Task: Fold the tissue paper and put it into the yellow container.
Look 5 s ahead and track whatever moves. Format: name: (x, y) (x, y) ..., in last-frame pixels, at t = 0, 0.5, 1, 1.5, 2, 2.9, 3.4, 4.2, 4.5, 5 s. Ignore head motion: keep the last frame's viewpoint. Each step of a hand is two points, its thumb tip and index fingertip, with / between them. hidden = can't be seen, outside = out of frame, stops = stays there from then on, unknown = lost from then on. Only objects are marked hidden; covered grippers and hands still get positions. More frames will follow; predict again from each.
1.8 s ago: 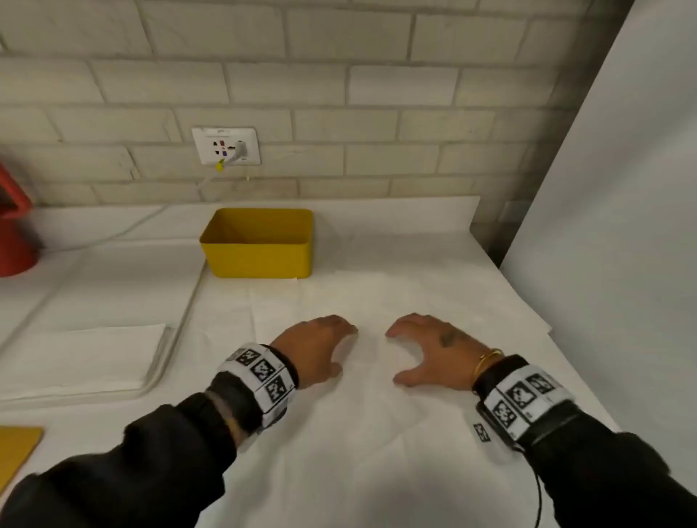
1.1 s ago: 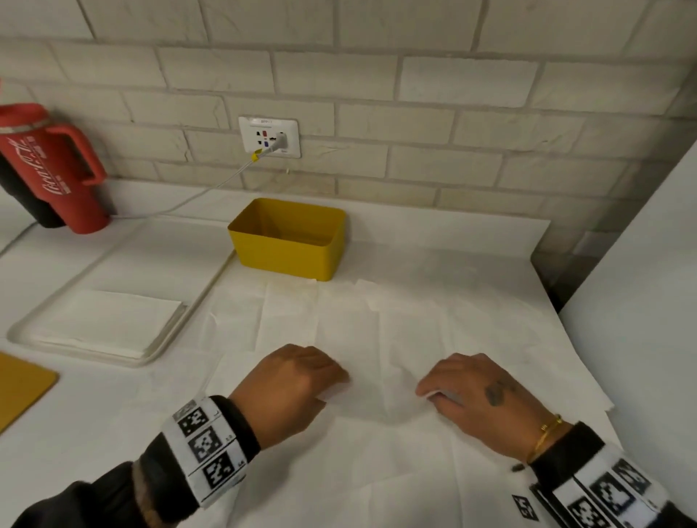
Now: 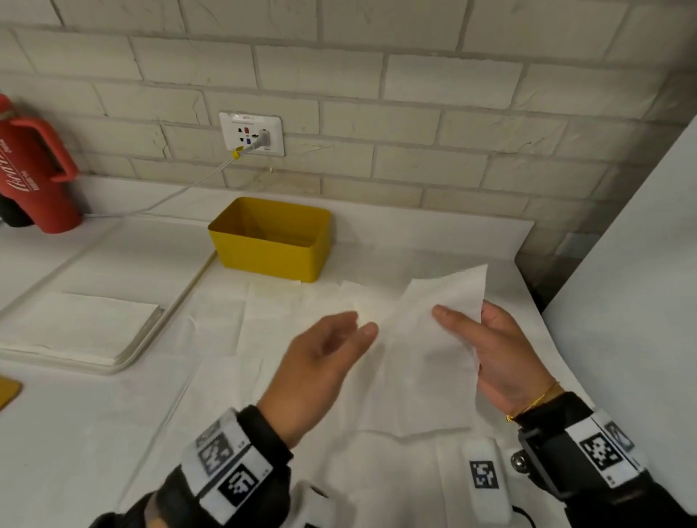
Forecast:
white tissue paper: (427, 354) (363, 370) (288, 369) (222, 376) (208, 367) (228, 350) (234, 340) (225, 325) (213, 275) (245, 354)
white tissue paper: hidden hidden (399, 351) (399, 351) (415, 359) (373, 357) (338, 318) (315, 316) (343, 289) (284, 353)
left hand: (383, 323)/(367, 313) (345, 328)/(364, 331) (272, 333)/(285, 312) (206, 343)/(226, 321) (190, 335)/(211, 314) (212, 322)/(227, 294) (209, 303)/(234, 295) (197, 280)/(218, 270) (196, 239)/(212, 239) (229, 272)/(255, 280)
right hand: (443, 313)/(430, 299) (402, 334)/(411, 311) (415, 405)/(423, 386) (398, 352)/(432, 334) (429, 347)/(449, 356) (360, 330)/(386, 324) (324, 276)/(324, 274) (314, 330)/(327, 319) (301, 272)/(296, 260) (265, 280)/(265, 277)

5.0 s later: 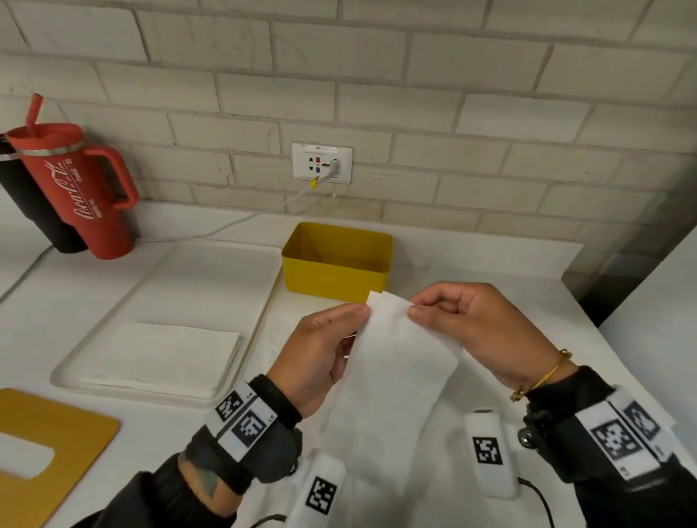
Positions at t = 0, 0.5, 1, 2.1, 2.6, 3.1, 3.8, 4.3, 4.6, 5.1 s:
white tissue paper: (390, 386) (390, 378) (388, 375) (299, 382) (350, 383) (356, 391) (362, 389) (379, 386) (362, 384) (365, 381)
white tissue paper: hidden hidden hidden (469, 379) (501, 384) (522, 399) (482, 398) (459, 347) (403, 380) (440, 367)
left hand: (369, 306)/(381, 312) (368, 318)/(389, 322) (376, 322)/(389, 327) (289, 344)/(296, 318) (341, 345)/(349, 320) (349, 354)/(353, 325) (355, 352)/(360, 329) (365, 334)/(380, 331) (375, 341)/(388, 334) (339, 324)/(355, 317)
right hand: (409, 314)/(406, 311) (404, 314)/(401, 316) (404, 311)/(409, 297) (522, 370)/(533, 382) (531, 379)/(538, 377) (578, 396)/(575, 397) (500, 357)/(511, 369) (451, 327)/(460, 331) (392, 354)/(390, 346) (457, 335)/(453, 327)

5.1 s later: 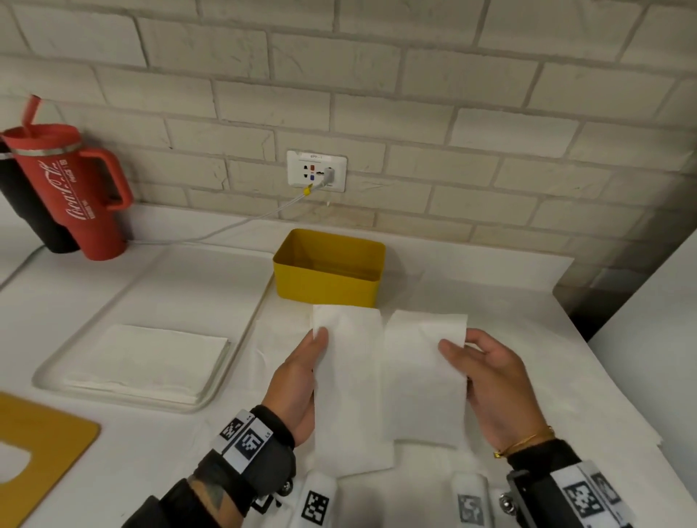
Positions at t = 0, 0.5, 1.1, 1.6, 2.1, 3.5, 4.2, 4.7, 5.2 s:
white tissue paper: (350, 390) (370, 394) (371, 391) (330, 389) (352, 379) (341, 391) (344, 390) (360, 388) (354, 392)
white tissue paper: (425, 378) (371, 391) hidden hidden hidden hidden hidden hidden hidden
white tissue paper: hidden hidden hidden hidden hidden (499, 404) (476, 401) (407, 379) (399, 388)
left hand: (326, 332)/(343, 325) (335, 332)/(371, 339) (343, 338)/(369, 342) (327, 349)/(334, 326) (344, 344)/(354, 332) (331, 354)/(341, 343) (333, 350)/(344, 342) (370, 345)/(389, 345) (368, 352)/(381, 345)
right hand: (443, 346)/(439, 337) (389, 359)/(382, 357) (386, 359)/(382, 359) (329, 413)/(327, 388) (386, 435)/(386, 422) (525, 381)/(540, 333) (484, 385)/(493, 384) (375, 365)/(380, 363) (423, 360)/(423, 364)

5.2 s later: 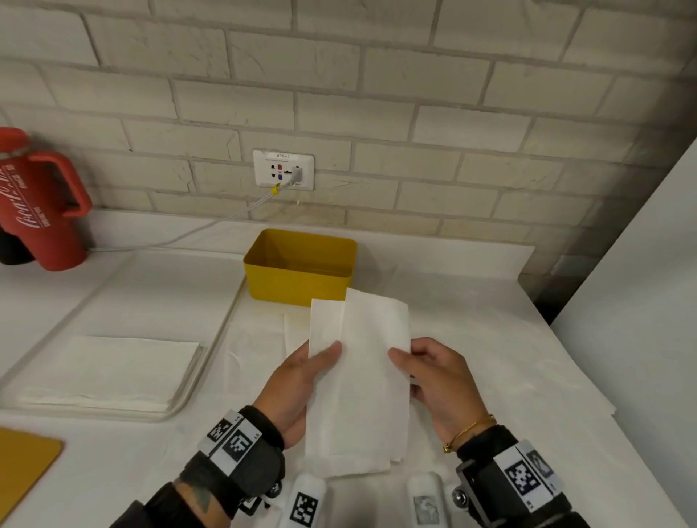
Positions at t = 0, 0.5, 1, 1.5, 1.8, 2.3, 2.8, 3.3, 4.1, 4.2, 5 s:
white tissue paper: (327, 386) (318, 382) (352, 379) (334, 374) (323, 372) (323, 378) (323, 379) (326, 381) (324, 378) (329, 378) (347, 388)
white tissue paper: (370, 379) (358, 368) (352, 379) hidden hidden hidden hidden hidden hidden hidden hidden
white tissue paper: hidden hidden hidden hidden (433, 386) (433, 386) (449, 380) (481, 396) (451, 402) (451, 397) (368, 373)
left hand: (339, 346)/(352, 339) (318, 326)/(348, 326) (306, 323)/(349, 326) (315, 324)/(336, 333) (301, 324)/(318, 326) (300, 329)/(316, 331) (298, 331)/(315, 331) (304, 332)/(319, 335) (300, 331)/(314, 332) (305, 330)/(321, 333) (354, 340)/(372, 340)
right hand: (393, 350)/(394, 355) (381, 333)/(372, 334) (371, 340)/(366, 351) (339, 423)/(346, 393) (444, 383)/(453, 381) (471, 380)/(493, 371) (493, 376)/(502, 363) (522, 375)/(527, 366) (465, 368)/(478, 375) (455, 383)/(472, 385) (362, 368)/(354, 358)

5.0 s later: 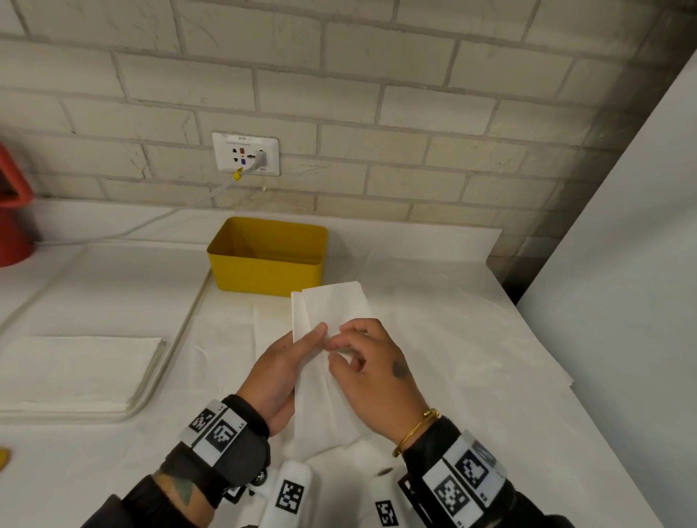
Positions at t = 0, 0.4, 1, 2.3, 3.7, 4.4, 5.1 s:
white tissue paper: (315, 376) (346, 364) (333, 368) (316, 370) (299, 369) (297, 365) (305, 372)
white tissue paper: hidden hidden hidden hidden (424, 360) (434, 328) (485, 390)
left hand: (321, 327)/(340, 327) (318, 328)/(335, 326) (296, 311)/(328, 316) (290, 305)/(310, 300) (279, 317)/(296, 314) (277, 314)/(293, 311) (287, 320)/(301, 319)
right hand: (330, 354)/(322, 345) (379, 330)/(387, 333) (355, 332)/(353, 329) (317, 383)/(314, 360) (466, 341)/(467, 347) (469, 291)/(469, 285) (495, 373)/(500, 355)

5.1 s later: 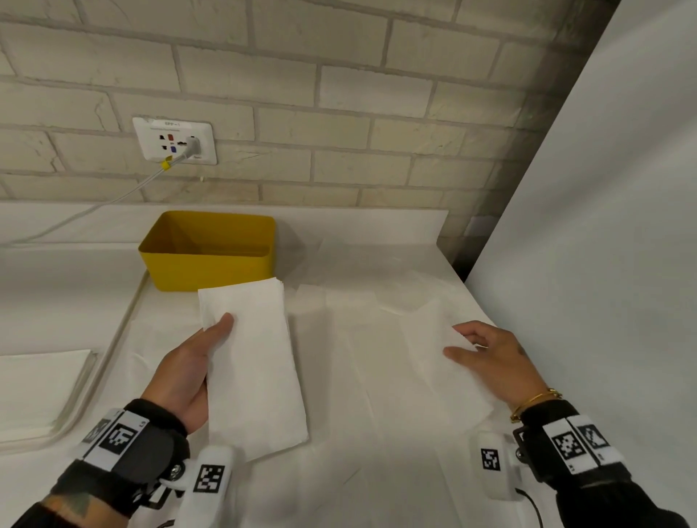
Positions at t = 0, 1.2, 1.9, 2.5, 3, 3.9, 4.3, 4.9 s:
white tissue paper: (254, 368) (279, 381) (271, 367) (280, 359) (280, 359) (242, 357) (240, 364) (243, 371)
white tissue paper: (436, 365) (311, 316) (337, 326) (280, 357) hidden hidden hidden hidden
left hand: (230, 316)/(247, 314) (276, 308)/(306, 316) (249, 312)/(270, 312) (229, 307)/(268, 310) (246, 309)/(276, 311) (226, 321)/(230, 294) (226, 329)/(230, 305) (229, 334)/(234, 310)
right hand: (444, 348)/(448, 330) (287, 329)/(289, 319) (364, 291)/(361, 287) (306, 314)/(302, 315) (303, 316)/(299, 316) (357, 346)/(360, 348) (379, 341)/(387, 343) (369, 303)/(378, 306)

